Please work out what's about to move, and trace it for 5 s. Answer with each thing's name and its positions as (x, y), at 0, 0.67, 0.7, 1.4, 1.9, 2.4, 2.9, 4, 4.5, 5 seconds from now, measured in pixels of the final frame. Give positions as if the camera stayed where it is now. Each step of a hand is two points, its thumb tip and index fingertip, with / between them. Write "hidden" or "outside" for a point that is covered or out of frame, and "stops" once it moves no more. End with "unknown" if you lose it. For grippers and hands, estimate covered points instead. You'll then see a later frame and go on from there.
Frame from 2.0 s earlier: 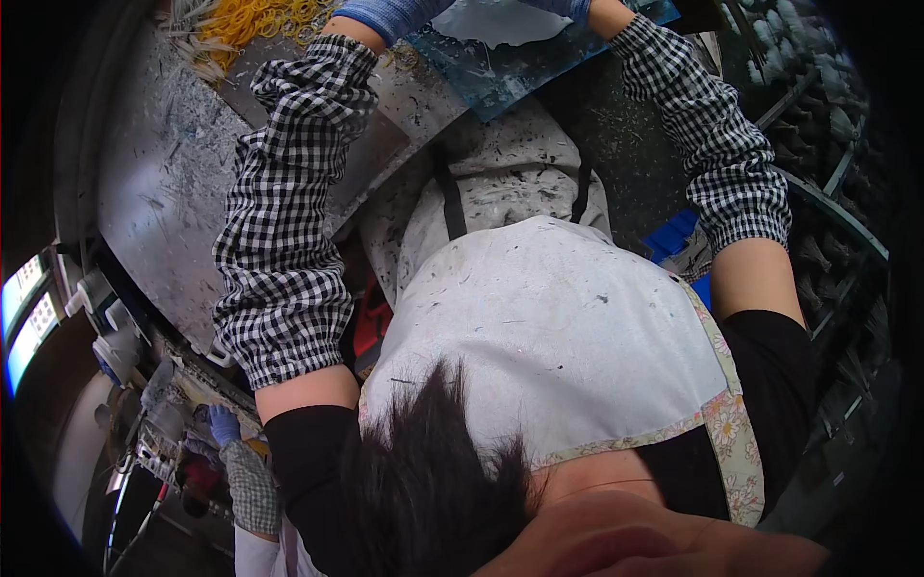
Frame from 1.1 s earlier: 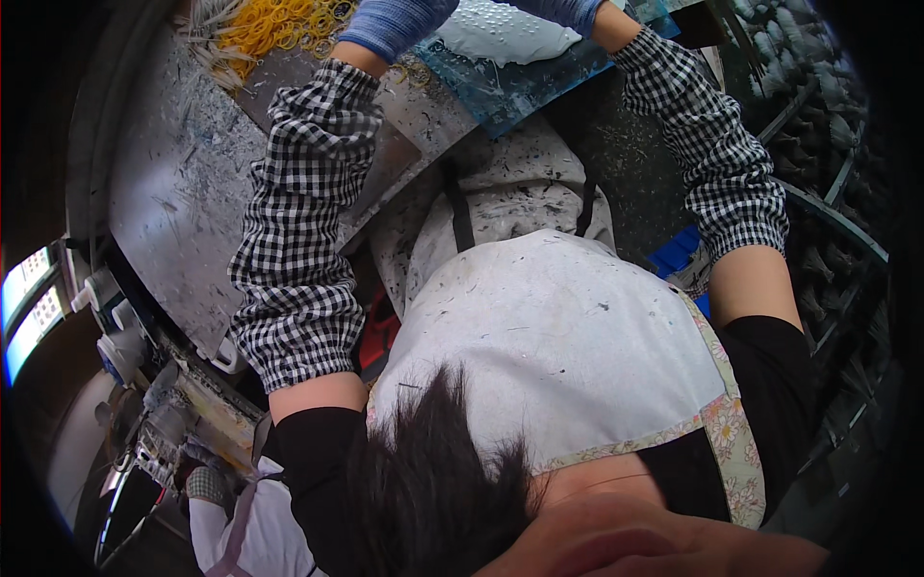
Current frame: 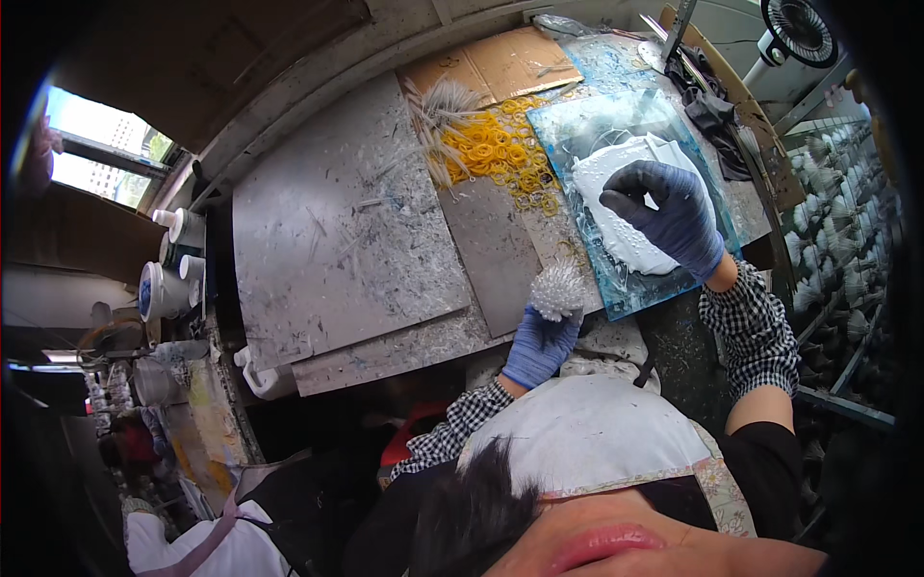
banded bundle of white-tipped thin sticks: (557, 291) (268, 149) (261, 153) (280, 130) (286, 127) (305, 123) outside hidden hidden hidden
loose bunch of clear wire-ended sticks: (445, 107) (445, 107) (445, 107) (445, 107) (445, 107) (445, 107) (445, 107) (441, 117) (446, 123) (414, 126)
left hand: (535, 294)/(557, 286) (258, 124)/(263, 127) (236, 124)/(245, 128) (264, 97)/(265, 111) (282, 117)/(262, 107) (304, 104)/(272, 100) outside (410, 171)/(400, 145) (409, 171)/(405, 143) (443, 162)/(431, 141)
right hand: (608, 204)/(613, 195) (321, 41)/(315, 40) (316, 45)/(309, 46) (327, 52)/(323, 53) (337, 58)/(336, 60) (343, 51)/(337, 51) (436, 183)/(415, 166) (470, 107)/(436, 99) (459, 110)/(463, 100) (425, 102)/(430, 100)

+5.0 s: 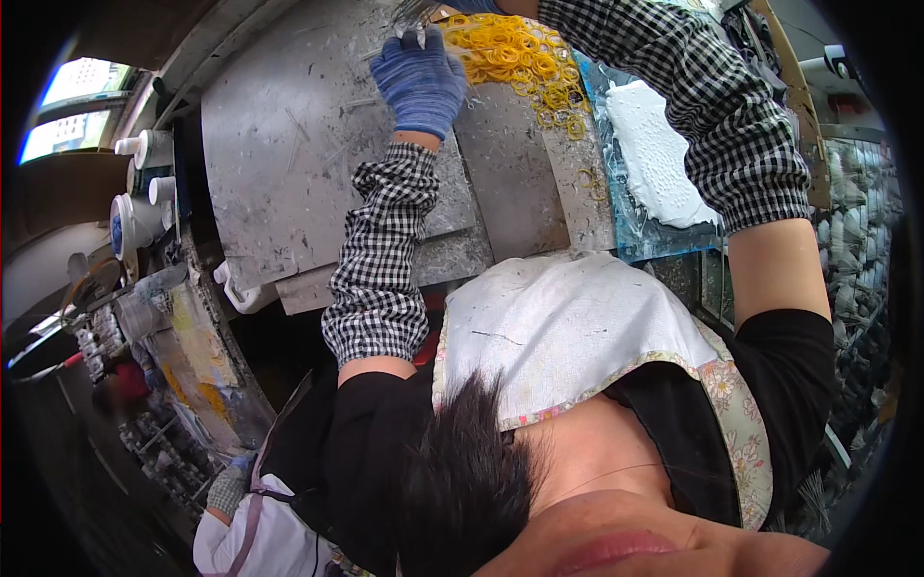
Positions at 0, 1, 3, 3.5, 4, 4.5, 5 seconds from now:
loose bunch of clear wire-ended sticks: (416, 17) (442, 149) hidden (338, 127) (299, 144) (300, 112) (322, 115)
left hand: (449, 59)/(436, 34) (386, 135)/(404, 127) (497, 182)/(487, 162) (349, 143)/(330, 135) (309, 150)/(296, 144) (297, 126)/(295, 112) (325, 129)/(317, 113)
right hand: outside (497, 165)/(492, 125) (433, 216)/(410, 184) (367, 100)/(365, 97) (292, 108)/(294, 101) (312, 54)/(322, 48) (352, 6)/(354, 2)

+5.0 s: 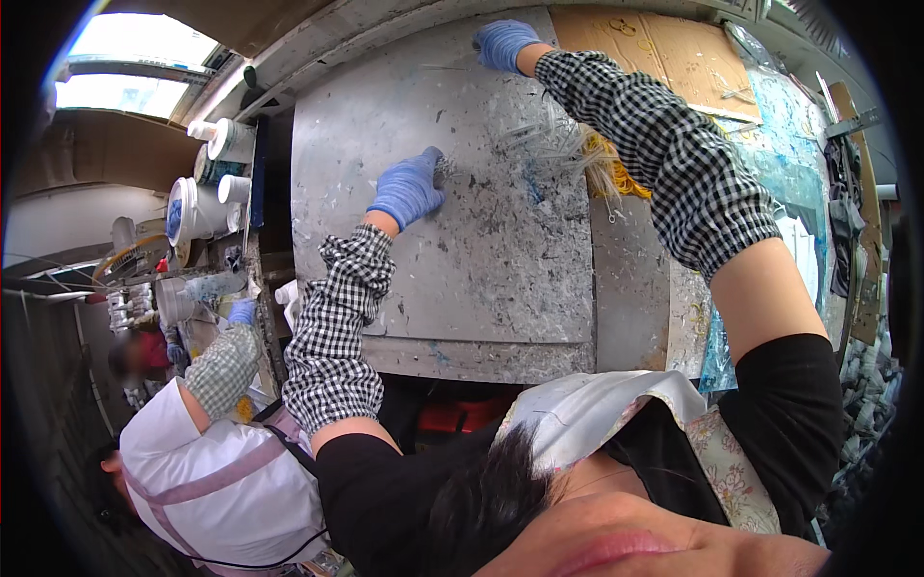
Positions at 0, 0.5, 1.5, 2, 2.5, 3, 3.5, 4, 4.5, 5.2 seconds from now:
loose bunch of clear wire-ended sticks: (439, 170) (457, 79) (433, 165) (473, 169) (467, 168) (510, 151) (504, 189) (497, 232) (488, 279) (565, 289)
left hand: (439, 186)/(431, 165) (450, 88)/(450, 68) (395, 150)/(404, 140) (453, 154)/(456, 145) (463, 156)/(475, 140) (514, 158)/(498, 143) (507, 152)/(493, 129) (525, 234)/(525, 219) (521, 300)/(519, 280) (590, 302)/(588, 288)
right hand: (484, 52)/(486, 47) (489, 27)/(492, 26) (440, 48)/(423, 40) (459, 12)/(457, 9) (495, 158)/(499, 140) (595, 180)/(589, 163) (606, 197)/(599, 184) (544, 237)/(548, 217) (557, 212)/(551, 210) (671, 253)/(658, 253)

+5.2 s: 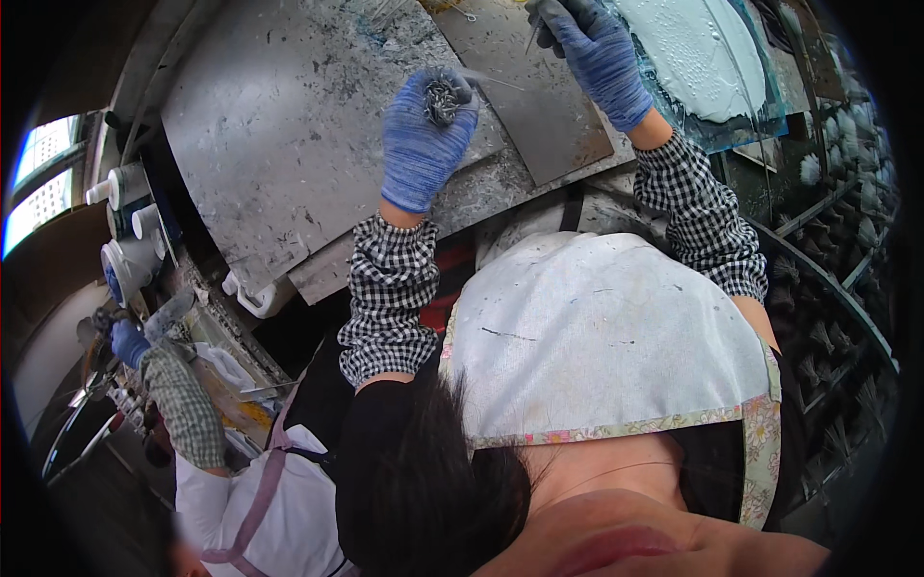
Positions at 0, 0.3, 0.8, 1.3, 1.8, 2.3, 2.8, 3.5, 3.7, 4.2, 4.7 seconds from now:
loose bunch of clear wire-ended sticks: (442, 100) (472, 82) (482, 100) (427, 133) (410, 112) (424, 107) (452, 106) (440, 101) (458, 122) (474, 106) (469, 97)
left hand: (478, 101)/(467, 87) (465, 96)/(462, 64) (462, 86)/(482, 80) (452, 118)/(445, 96) (403, 89)/(402, 82) (425, 86)/(422, 83) (458, 90)/(438, 87) (454, 92)/(443, 78) (461, 112)/(453, 100) (493, 88)/(494, 79) (467, 79)/(461, 64)
right hand: (538, 13)/(527, 23) (554, 48)/(552, 53) (552, 71)/(550, 74) (525, 116)/(526, 104) outside (467, 96)/(453, 76) (467, 85)/(479, 85) (493, 11)/(498, 9) (516, 48)/(532, 47) (535, 118)/(530, 95) (562, 98)/(556, 82)

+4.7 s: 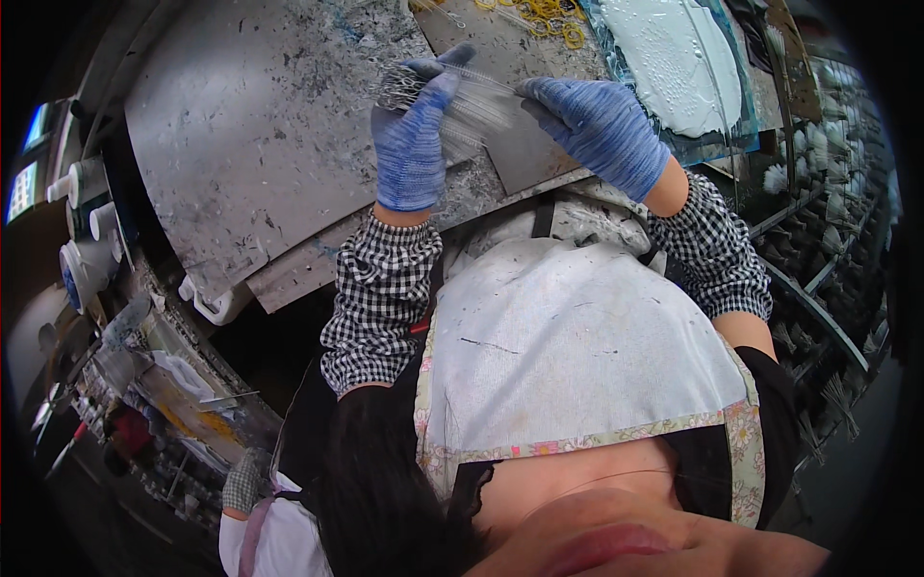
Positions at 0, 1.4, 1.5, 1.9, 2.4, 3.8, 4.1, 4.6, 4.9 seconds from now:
loose bunch of clear wire-ended sticks: (445, 101) hidden hidden (354, 73) (419, 111) (391, 128) (376, 94) hidden hidden
left hand: (445, 81)/(440, 65) (389, 0)/(381, 2) (384, 13)/(378, 2) (366, 84)/(347, 54) (462, 114)/(440, 83) (444, 117)/(436, 89) (406, 68)/(403, 52) (356, 3)/outside outside
right hand: (540, 106)/(535, 89) (467, 38)/(466, 23) (478, 45)/(475, 28) (508, 60)/(495, 48) (435, 83)/(405, 45) (461, 83)/(450, 83) (452, 86)/(439, 61) outside outside

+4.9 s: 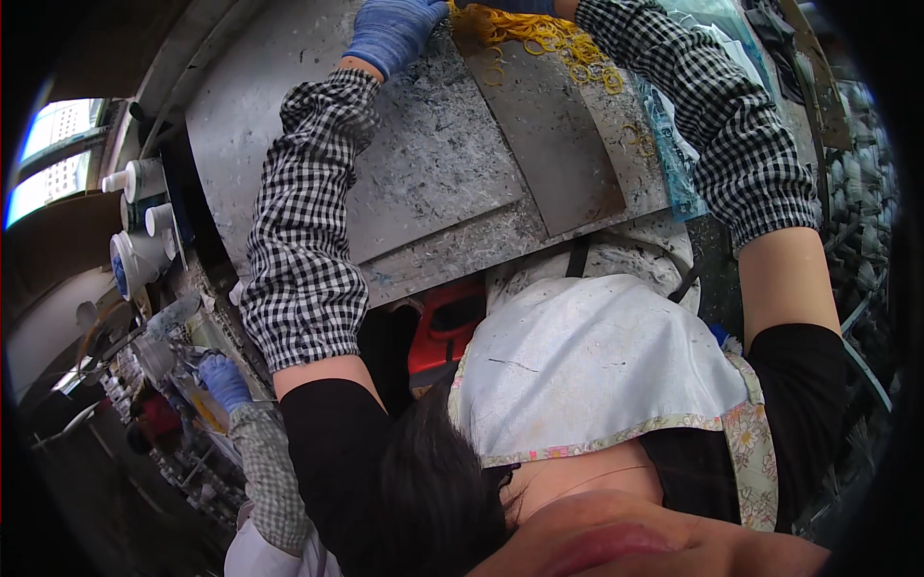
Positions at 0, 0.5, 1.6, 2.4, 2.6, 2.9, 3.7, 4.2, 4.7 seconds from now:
loose bunch of clear wire-ended sticks: hidden hidden outside outside outside (513, 74) (571, 176) (543, 177) (580, 189)
left hand: (438, 16)/(450, 5) (405, 28)/(416, 21) outside outside outside (521, 58)/(524, 46) (595, 170)/(579, 154) (588, 176)/(566, 154) (574, 209)/(577, 159)
right hand: (478, 3)/outside outside (456, 23)/(448, 19) outside outside (510, 40)/(491, 36) (596, 207)/(598, 116) (557, 232)/(547, 107) (567, 202)/(563, 131)

